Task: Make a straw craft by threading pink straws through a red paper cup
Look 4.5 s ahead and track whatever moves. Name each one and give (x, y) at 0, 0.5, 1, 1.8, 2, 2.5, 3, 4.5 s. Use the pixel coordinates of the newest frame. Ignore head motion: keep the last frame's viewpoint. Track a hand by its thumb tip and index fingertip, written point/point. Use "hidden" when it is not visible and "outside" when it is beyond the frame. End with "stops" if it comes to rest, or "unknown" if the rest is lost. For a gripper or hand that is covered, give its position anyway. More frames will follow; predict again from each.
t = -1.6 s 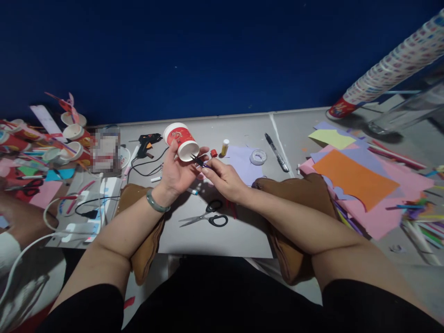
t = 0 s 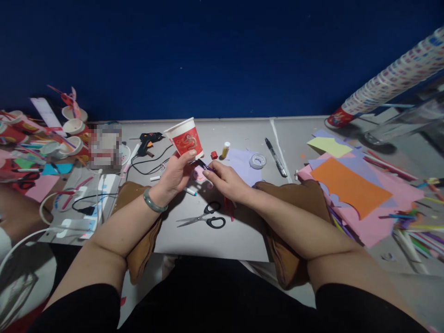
red paper cup: (186, 140) (198, 147) (208, 163) (208, 170) (203, 161) (198, 155) stops
small purple thread snips: (204, 166) (222, 153) (235, 148) (231, 148) (235, 146) (213, 160) (211, 160) (209, 160)
left hand: (197, 149)/(198, 147) (205, 162)/(205, 152) (213, 169)/(213, 163) (210, 173)/(204, 154) (206, 164)/(197, 150) (204, 159)/(191, 147) (206, 164)/(197, 148) (198, 153)/(197, 155)
right hand: (202, 172)/(210, 178) (220, 162)/(222, 168) (220, 155)/(223, 159) (219, 154)/(222, 160) (222, 152)/(224, 146) (214, 164)/(219, 171) stops

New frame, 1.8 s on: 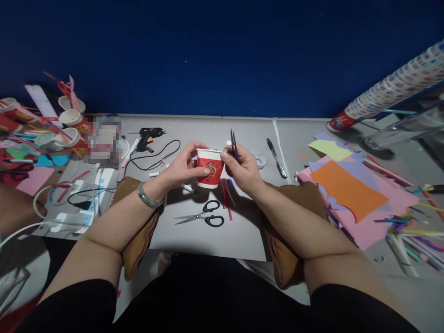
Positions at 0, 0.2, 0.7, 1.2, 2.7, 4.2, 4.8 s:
red paper cup: (210, 167) (204, 159) (200, 152) (201, 155) (201, 154) (196, 155) (199, 160)
small purple thread snips: (234, 146) (238, 145) (215, 157) (212, 158) stops
left hand: (211, 171)/(206, 151) (208, 162)/(199, 147) (206, 157)/(193, 144) (207, 161)/(198, 145) (200, 150)/(199, 152) (200, 154)/(201, 153) (195, 150)/(199, 149)
right hand: (222, 152)/(224, 158) (225, 150)/(226, 144) (215, 162)/(220, 169) (213, 162)/(219, 170) stops

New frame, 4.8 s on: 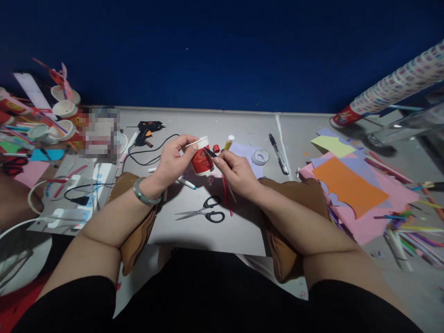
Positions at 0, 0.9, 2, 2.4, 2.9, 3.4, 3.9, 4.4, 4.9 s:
red paper cup: (200, 155) (198, 150) (198, 149) (198, 149) (198, 150) (198, 149) (204, 148) (209, 167) (209, 173)
small purple thread snips: (212, 154) (212, 156) (213, 157) (212, 157) (212, 158) (212, 158) (223, 143) (227, 155) (228, 159)
left hand: (197, 144)/(200, 144) (202, 150)/(203, 148) (204, 152)/(204, 152) (204, 153)/(205, 153) (203, 154)/(205, 155) (203, 153)/(205, 154) (198, 148)/(200, 148) (205, 161)/(204, 162) (210, 165)/(205, 167)
right hand: (213, 157)/(220, 168) (211, 155)/(223, 170) (211, 159)/(219, 165) (209, 158)/(219, 168) (211, 160)/(217, 166) (211, 160)/(219, 166) (223, 149)/(227, 159) (219, 160)/(218, 160) (220, 163)/(220, 164)

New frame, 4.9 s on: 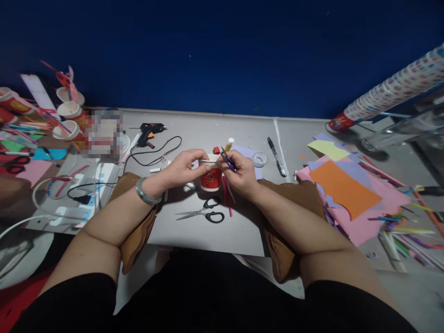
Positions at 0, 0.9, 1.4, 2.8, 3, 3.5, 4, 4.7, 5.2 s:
red paper cup: (210, 174) (205, 155) (206, 149) (209, 146) (210, 145) (205, 151) (207, 155) (198, 144) (200, 146)
small purple thread snips: (228, 161) (240, 159) (235, 153) (239, 155) (239, 154) (239, 159) (240, 156) (215, 163) (215, 158)
left hand: (211, 166)/(206, 168) (208, 170)/(207, 141) (212, 164)/(202, 134) (205, 162)/(202, 137) (204, 162)/(207, 141) (211, 167)/(203, 141) (212, 167)/(208, 146) (204, 153)/(194, 136) (207, 157)/(195, 137)
right hand: (220, 164)/(220, 166) (227, 159)/(224, 146) (224, 156)/(220, 146) (228, 157)/(225, 150) (227, 157)/(225, 153) (224, 158)/(221, 150) (226, 156)/(226, 154) (215, 168)/(217, 172) (216, 162)/(219, 170)

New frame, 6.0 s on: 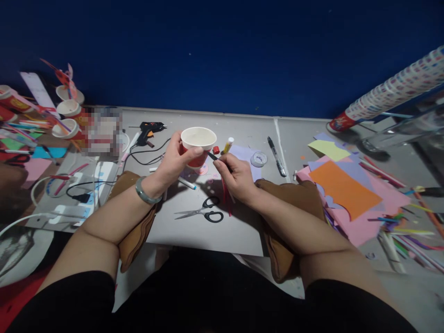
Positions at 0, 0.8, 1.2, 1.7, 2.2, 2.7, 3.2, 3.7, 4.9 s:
small purple thread snips: (214, 157) (212, 154) (214, 155) (214, 156) (214, 155) (213, 156) (213, 156) (214, 158) (204, 178)
left hand: (203, 148)/(193, 136) (205, 151)/(198, 152) (205, 154)/(198, 156) (206, 155)/(197, 158) (208, 156)/(198, 158) (205, 155)/(199, 157) (205, 156)/(199, 157) (202, 156)/(198, 157) (199, 143)/(198, 138)
right hand: (215, 161)/(219, 170) (214, 159)/(218, 167) (215, 159)/(220, 164) (212, 159)/(221, 166) (213, 158)/(220, 164) (213, 156)/(222, 169) (211, 159)/(221, 166) (212, 160)/(221, 166) (205, 182)/(208, 176)

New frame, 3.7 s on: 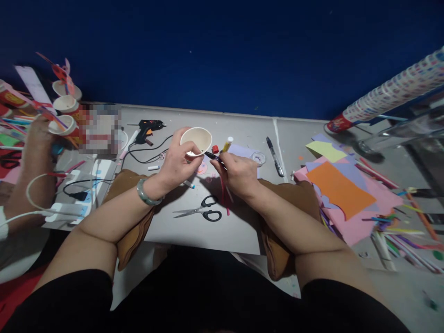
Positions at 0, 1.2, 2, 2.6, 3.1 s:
red paper cup: (196, 143) (198, 147) (200, 152) (207, 152) (199, 165)
small purple thread snips: (214, 157) (203, 177) (211, 172) stops
left hand: (201, 156)/(198, 156) (199, 143)/(198, 137) (202, 145)/(199, 140) (204, 149)/(198, 148) (199, 156)/(197, 158)
right hand: (211, 159)/(221, 166) (204, 181)/(207, 176) (211, 175)/(214, 170) (211, 173)/(213, 168) (214, 172)/(218, 170)

